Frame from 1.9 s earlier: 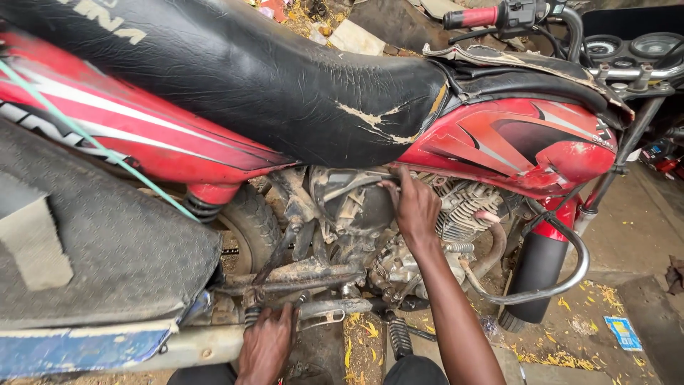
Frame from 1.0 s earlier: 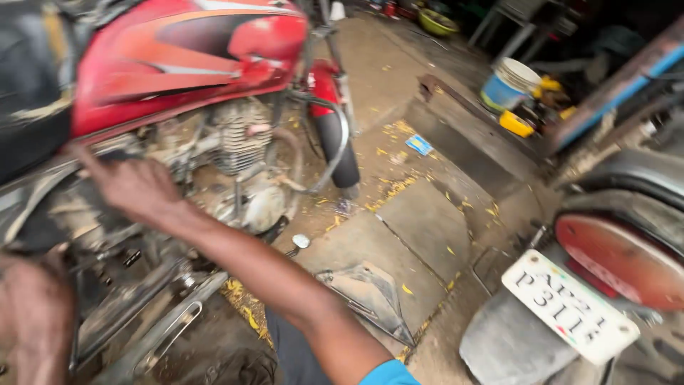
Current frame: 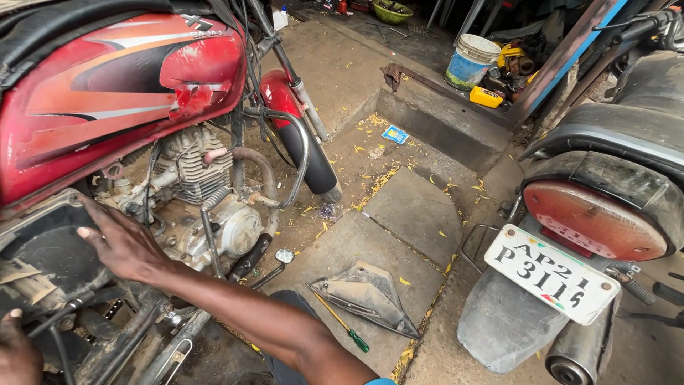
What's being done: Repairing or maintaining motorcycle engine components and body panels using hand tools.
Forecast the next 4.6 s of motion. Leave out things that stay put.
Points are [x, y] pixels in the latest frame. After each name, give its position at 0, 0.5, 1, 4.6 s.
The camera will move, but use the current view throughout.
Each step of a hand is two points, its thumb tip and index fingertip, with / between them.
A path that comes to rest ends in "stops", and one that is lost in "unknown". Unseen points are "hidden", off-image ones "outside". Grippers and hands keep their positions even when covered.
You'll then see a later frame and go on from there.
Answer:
T-handle socket wrench: [53, 321] [58, 317] [62, 314] [52, 339]
right hand: [85, 235]/[83, 192] [98, 243]/[88, 200] [109, 246]/[90, 206] [187, 196]/[178, 193]

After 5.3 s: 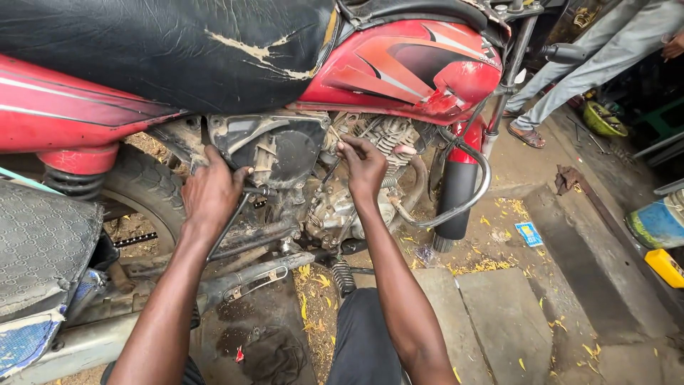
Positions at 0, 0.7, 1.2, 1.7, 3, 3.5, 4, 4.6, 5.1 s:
T-handle socket wrench: [247, 194] [248, 192] hidden hidden hidden hidden [261, 179] [254, 186] [262, 187]
left hand: [240, 171]/[211, 153] [245, 170]/[213, 157] [266, 166]/[256, 148] [283, 148]/[288, 100] [267, 164]/[264, 168] unknown
right hand: [344, 143]/[344, 135] [340, 138]/[339, 132] [333, 124]/[331, 120] [323, 123]/[329, 124] [305, 137]/[311, 136] [294, 126]/[306, 120] [299, 128]/[306, 118] [297, 143]/[302, 135] [301, 131]/[311, 136]

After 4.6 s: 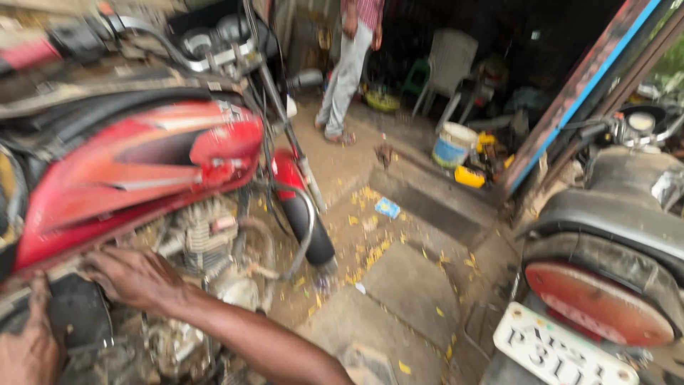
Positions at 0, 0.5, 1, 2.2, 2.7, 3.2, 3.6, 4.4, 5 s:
T-handle socket wrench: [80, 349] [83, 349] [85, 347] [91, 331] [86, 330] [98, 334] [100, 326] hidden hidden
left hand: [58, 324]/[36, 279] [63, 322]/[18, 278] [64, 325]/[23, 276] [66, 319]/[45, 265] [57, 321]/[56, 268] [67, 322]/[67, 270] [72, 312]/[73, 261] [92, 306]/[75, 253] [104, 307]/[91, 249]
right hand: [88, 279]/[89, 265] [78, 266]/[100, 261] [83, 266]/[99, 258] [99, 266]/[100, 248] [101, 262]/[95, 246] [108, 268]/[97, 254] [88, 260]/[94, 243] [114, 253]/[126, 237] [122, 251]/[130, 238]

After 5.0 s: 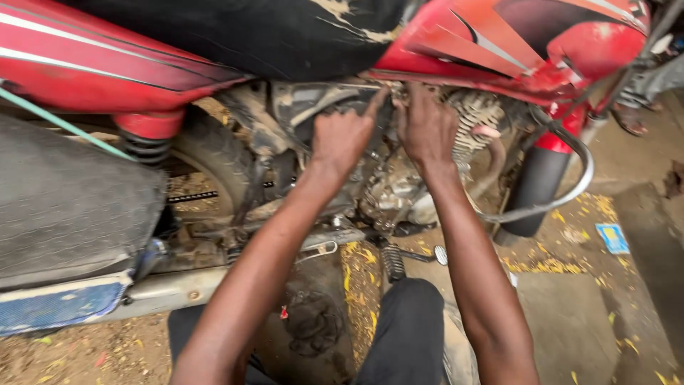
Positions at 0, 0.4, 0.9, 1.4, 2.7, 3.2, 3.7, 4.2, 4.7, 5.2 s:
T-handle socket wrench: hidden hidden hidden hidden hidden hidden [444, 199] [565, 304] [516, 304] [507, 305]

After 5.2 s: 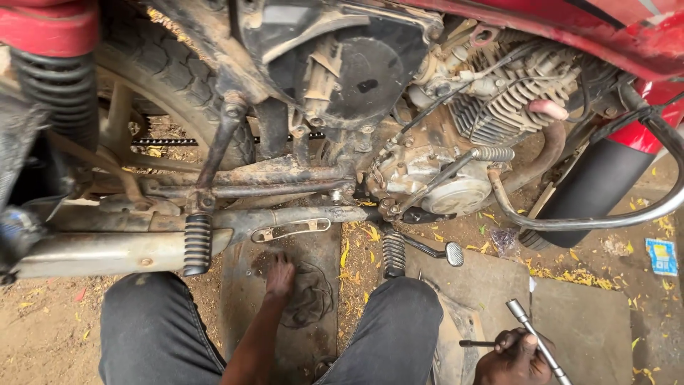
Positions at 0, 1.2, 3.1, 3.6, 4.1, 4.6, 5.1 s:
T-handle socket wrench: [534, 340] [563, 348] hidden hidden [415, 248] [401, 288] [337, 267]
left hand: [285, 276]/[289, 256] [250, 40]/[249, 21] outside [247, 15]/outside [290, 31]/[285, 4] [257, 30]/outside [327, 285]/[317, 262]
right hand: [534, 336]/[522, 338] [556, 335]/[543, 335] unknown

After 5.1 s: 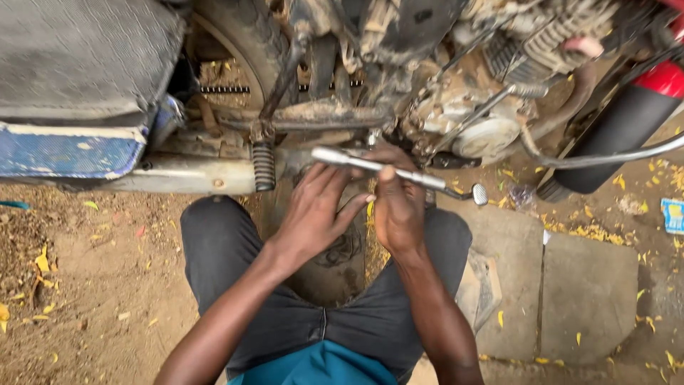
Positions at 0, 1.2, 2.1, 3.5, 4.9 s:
T-handle socket wrench: [376, 168] [274, 122] [262, 116] [295, 100] [295, 102]
small metal bolt: hidden hidden hidden [382, 89] [381, 56]
left hand: [363, 193]/[355, 172] [288, 150]/[289, 159] [282, 146]/[287, 154] [298, 139]/[298, 138] [299, 138]/[299, 145]
right hand: [389, 169]/[371, 163] [324, 220]/[323, 212] [323, 217]/[323, 207] [389, 98]/[392, 88] [380, 61]/[391, 66]

